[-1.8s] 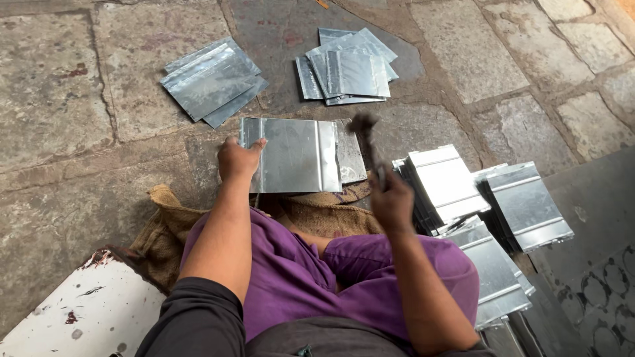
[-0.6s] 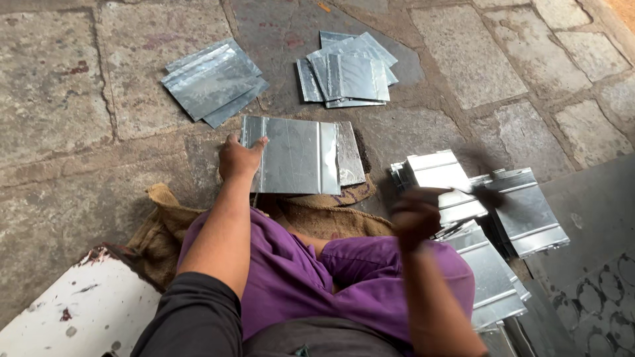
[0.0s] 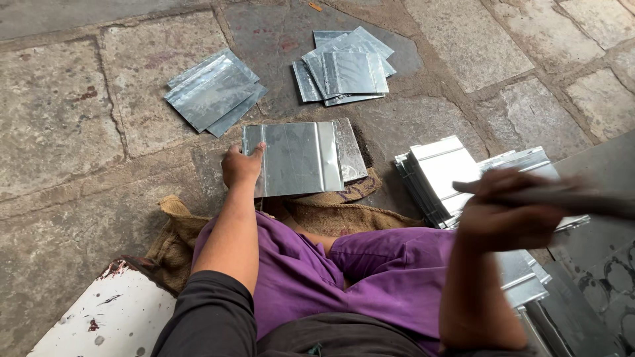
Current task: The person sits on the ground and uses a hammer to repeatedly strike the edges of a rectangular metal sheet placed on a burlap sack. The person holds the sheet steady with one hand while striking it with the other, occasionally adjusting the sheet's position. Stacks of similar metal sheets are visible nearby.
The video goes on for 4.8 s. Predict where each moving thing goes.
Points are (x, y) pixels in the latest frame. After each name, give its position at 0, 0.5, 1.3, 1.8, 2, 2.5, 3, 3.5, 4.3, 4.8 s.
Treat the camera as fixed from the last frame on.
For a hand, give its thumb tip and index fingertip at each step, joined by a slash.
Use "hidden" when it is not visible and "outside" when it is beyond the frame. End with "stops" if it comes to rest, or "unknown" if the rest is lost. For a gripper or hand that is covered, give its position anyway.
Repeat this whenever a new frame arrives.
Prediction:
ribbed rectangular metal sheet: (293, 159) (291, 154) (285, 154) (287, 152) (288, 155) (294, 162) (293, 162) (292, 166) (307, 162) (309, 168)
hammer: (585, 202) (478, 121) (490, 169) (372, 172) (365, 178) (365, 165) (363, 157) (363, 155) (380, 167) (377, 169)
left hand: (264, 144)/(240, 149) (260, 141)/(241, 154) (255, 141)/(240, 159) (254, 143)/(239, 158) (258, 141)/(239, 152) (267, 142)/(245, 150) (266, 142)/(245, 149) (263, 146)/(243, 156) (256, 148)/(264, 145) (262, 147)/(250, 148)
right hand: (494, 189)/(486, 178) (466, 172)/(446, 176) (447, 192)/(444, 171) (374, 197)/(376, 189) (376, 194)/(378, 190) (381, 186)/(379, 186) (374, 178)/(375, 172) (366, 173)/(366, 174) (375, 176)/(370, 183) (371, 179)/(369, 184)

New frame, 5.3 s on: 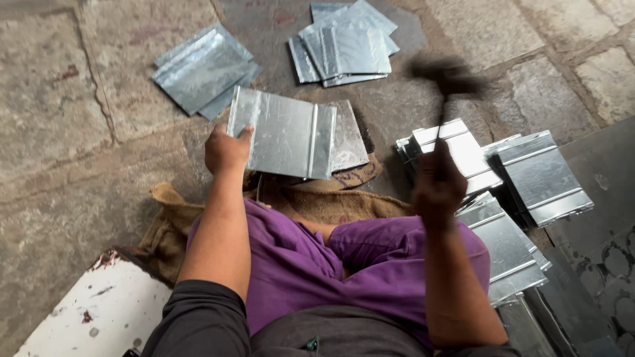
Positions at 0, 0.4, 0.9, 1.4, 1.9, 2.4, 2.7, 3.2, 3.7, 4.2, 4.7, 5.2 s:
hammer: (443, 114) (354, 127) (373, 125) (388, 119) (397, 117) (409, 112) (372, 121) (365, 132) (359, 140) (362, 145) (359, 152) (362, 151)
right hand: (425, 153)/(425, 147) (368, 144)/(370, 132) (373, 145)/(371, 138) (380, 140)/(378, 139) (386, 143)/(387, 139) (396, 142)/(395, 138) (373, 151)/(374, 148) (370, 155)/(374, 146) (366, 161)/(368, 152) (367, 167)/(368, 161) (365, 173)/(366, 165) (366, 172)/(371, 161)

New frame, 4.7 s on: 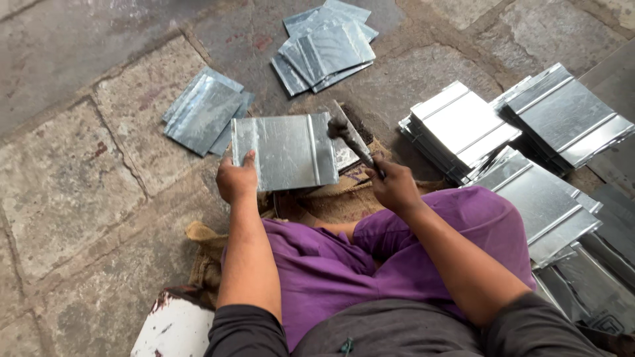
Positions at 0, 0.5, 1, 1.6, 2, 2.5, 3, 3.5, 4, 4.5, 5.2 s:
ribbed rectangular metal sheet: (285, 152) (288, 146) (283, 149) (282, 145) (285, 143) (283, 144) (283, 144) (280, 143) (278, 141) (281, 138) (295, 145)
hammer: (358, 150) (362, 147) (355, 153) (359, 141) (355, 156) (358, 159) (359, 155) (360, 149) (359, 152) (363, 167) (614, 111)
left hand: (253, 151)/(235, 163) (253, 149)/(244, 162) (248, 152)/(237, 163) (246, 150)/(236, 158) (246, 150)/(236, 157) (242, 150)/(241, 159) (240, 149)/(239, 159) (237, 149)/(236, 158) (235, 151)/(234, 161) (239, 148)/(238, 158) (274, 151)/(242, 154)
right hand: (368, 170)/(369, 161) (370, 167)/(373, 155) (366, 177)/(367, 168) (371, 164)/(372, 154) (368, 177)/(370, 163) (369, 179)/(370, 169) (371, 177)/(370, 169) (371, 174)/(373, 164) (372, 177)/(372, 168) (376, 187)/(377, 174) (522, 121)/(505, 120)

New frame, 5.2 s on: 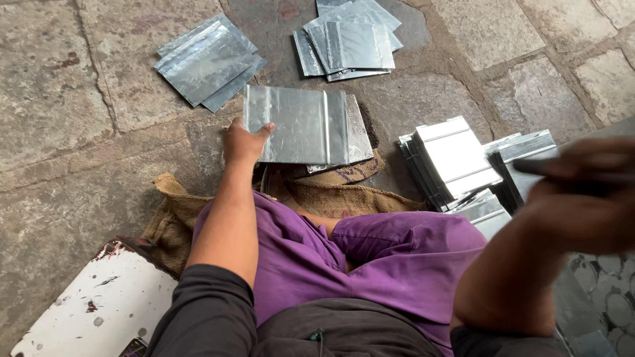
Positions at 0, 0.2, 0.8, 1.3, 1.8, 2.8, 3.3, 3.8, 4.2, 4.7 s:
ribbed rectangular metal sheet: (297, 126) (301, 141) (302, 142) (297, 138) (296, 142) (297, 136) stops
hammer: (610, 178) (603, 181) (598, 154) (498, 80) (391, 112) (484, 155) (549, 155) (438, 98) (360, 145) (463, 162)
left hand: (275, 125)/(236, 117) (279, 133)/(245, 118) (279, 132)/(245, 117) (276, 132)/(245, 122) (273, 132)/(241, 125) (273, 126)/(239, 120) (273, 124)/(238, 119) (271, 125)/(246, 129) (273, 120)/(249, 124) (270, 121)/(239, 120)
right hand: (533, 166)/(518, 161) (449, 164)/(445, 158) (525, 159)/(533, 128) (459, 144)/(448, 147) (392, 148)/(391, 151) (407, 159)/(414, 143) (477, 158)/(480, 147) (433, 139)/(423, 146) (370, 166)/(370, 162) (419, 166)/(417, 155)

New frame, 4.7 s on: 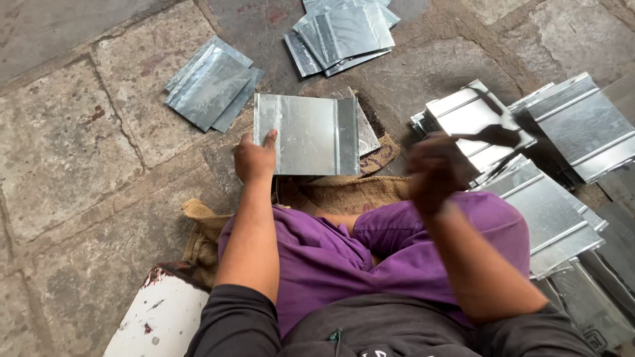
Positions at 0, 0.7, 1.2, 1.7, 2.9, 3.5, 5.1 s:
ribbed rectangular metal sheet: (307, 135) (306, 134) (305, 133) (302, 129) (300, 129) (300, 125) (303, 121)
hammer: (471, 138) (402, 129) (575, 140) (533, 64) (431, 72) (413, 82) (422, 141)
left hand: (276, 132)/(248, 137) (273, 131)/(248, 139) (272, 132)/(250, 142) (267, 127)/(244, 135) (261, 130)/(250, 140) stops
right hand: (421, 151)/(419, 140) (398, 151)/(389, 151) (499, 161)/(505, 129) (469, 134)/(466, 129) (429, 137)/(425, 137) (416, 139)/(415, 139) (415, 176)/(409, 172)

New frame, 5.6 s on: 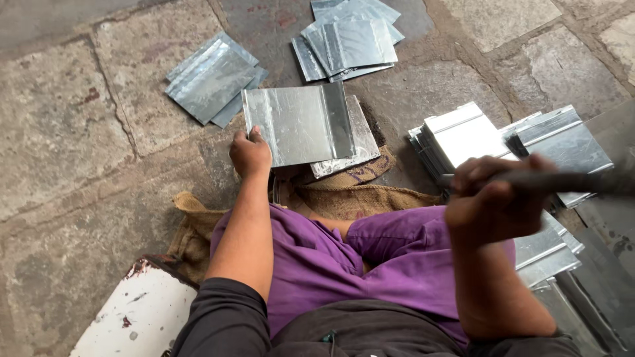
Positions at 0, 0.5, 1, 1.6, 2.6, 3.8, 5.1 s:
hammer: (566, 182) (485, 96) (381, 131) (393, 147) (377, 153) (533, 124) (626, 170)
left hand: (255, 127)/(252, 140) (252, 123)/(251, 136) (249, 122)/(249, 136) (249, 123)/(251, 136) (260, 134)/(257, 139) (267, 118)/(237, 130) (278, 117)/(247, 126)
right hand: (474, 178)/(475, 164) (452, 164)/(459, 146) (392, 172)/(394, 155) (394, 186)/(394, 176) (380, 178)/(379, 171) (467, 173)/(464, 168) (473, 176)/(474, 171)

